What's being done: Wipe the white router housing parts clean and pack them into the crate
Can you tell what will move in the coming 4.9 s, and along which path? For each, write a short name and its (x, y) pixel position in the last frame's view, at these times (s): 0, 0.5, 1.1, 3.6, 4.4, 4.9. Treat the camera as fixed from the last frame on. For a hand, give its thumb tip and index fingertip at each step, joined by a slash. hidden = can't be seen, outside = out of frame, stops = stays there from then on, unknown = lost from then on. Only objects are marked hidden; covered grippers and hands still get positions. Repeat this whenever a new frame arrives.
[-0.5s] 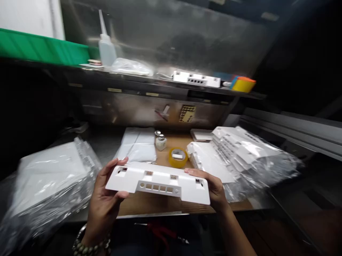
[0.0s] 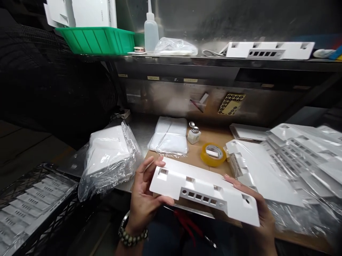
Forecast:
white router housing: (203, 191) (197, 177) (195, 180) (200, 183) (189, 188) (193, 186)
left hand: (173, 201)/(151, 159) (155, 181)/(167, 175) (138, 175)/(165, 171) (153, 170)/(165, 168) (162, 184)/(162, 178) (167, 190)/(173, 190)
right hand: (233, 204)/(235, 189) (249, 201)/(255, 184) (248, 215)/(236, 193) (241, 207)/(235, 194) (233, 206)/(229, 193) (233, 199)/(233, 184)

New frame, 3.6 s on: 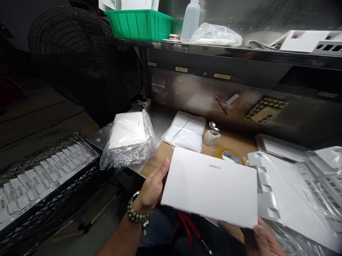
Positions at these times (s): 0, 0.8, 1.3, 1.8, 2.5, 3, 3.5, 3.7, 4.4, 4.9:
white router housing: (211, 186) (199, 187) (204, 186) (203, 185) (199, 182) (180, 164) (173, 157) (176, 159) (186, 167) (185, 166)
small folded white wipe: (229, 159) (229, 159) (229, 159) (229, 159) (229, 159) (229, 159) (238, 153) (197, 166) (163, 192) (177, 192)
left hand: (167, 160)/(178, 161) (174, 175)/(173, 170) (178, 182)/(184, 184) (173, 186)/(183, 183) (158, 159)/(179, 172) (160, 157)/(171, 155) (159, 153)/(171, 147) (166, 157)/(178, 149) (175, 168)/(185, 147) (170, 166)/(182, 148)
right hand: (253, 225)/(247, 209) (245, 220)/(242, 206) (247, 214)/(250, 198) (241, 210)/(245, 201) (236, 202)/(243, 196) (236, 180)/(231, 169) (230, 152)/(236, 153) (199, 171)/(199, 161) (173, 198)/(166, 190) (187, 198)/(183, 191)

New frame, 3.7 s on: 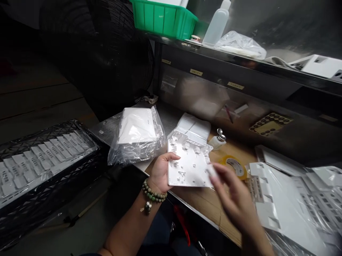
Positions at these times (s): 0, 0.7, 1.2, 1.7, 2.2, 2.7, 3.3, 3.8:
white router housing: (189, 162) (200, 171) (198, 170) (181, 167) (183, 169) (180, 190) (199, 195) (211, 191)
small folded white wipe: (212, 171) (180, 194) (191, 196) (230, 199) (223, 197) (241, 172) (251, 180) (221, 163)
left hand: (181, 159)/(189, 151) (191, 171)/(198, 151) (186, 169)/(194, 151) (154, 164)/(172, 141) (157, 169)/(175, 146) (154, 187)/(163, 159) (168, 191)/(180, 160) (214, 207)/(211, 158)
right hand: (214, 177)/(213, 167) (190, 202)/(185, 193) (203, 202)/(200, 195) (241, 206)/(240, 201) (234, 205)/(234, 198) (254, 180)/(258, 174) (260, 184)/(264, 181) (235, 173)/(239, 166)

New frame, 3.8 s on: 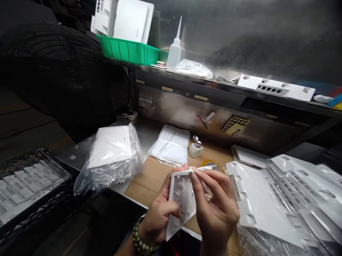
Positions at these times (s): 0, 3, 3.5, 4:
white router housing: (181, 201) (83, 229) (129, 225) (191, 220)
small folded white wipe: (191, 170) (212, 172) stops
left hand: (183, 217)/(181, 167) (85, 240)/(90, 228) unknown

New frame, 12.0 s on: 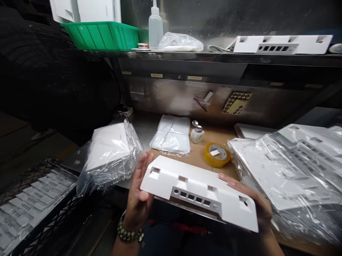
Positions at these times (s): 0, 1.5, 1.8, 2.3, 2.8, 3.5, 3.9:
white router housing: (198, 191) (160, 177) (161, 176) (161, 175) (160, 175) (163, 178) (164, 180)
small folded white wipe: (215, 152) (199, 129) (202, 127) (200, 126) (211, 126) (208, 166) (212, 166)
left hand: (143, 184)/(147, 157) (131, 178)/(138, 164) (132, 177)/(138, 163) (132, 178)/(138, 164) (131, 180)/(135, 165) (137, 190)/(134, 172) (139, 193)/(135, 169)
right hand: (232, 200)/(231, 186) (196, 130)/(201, 128) (200, 127)/(205, 125) (200, 126)/(203, 126) (212, 127)/(211, 124) (211, 172)/(211, 166) (213, 172)/(213, 167)

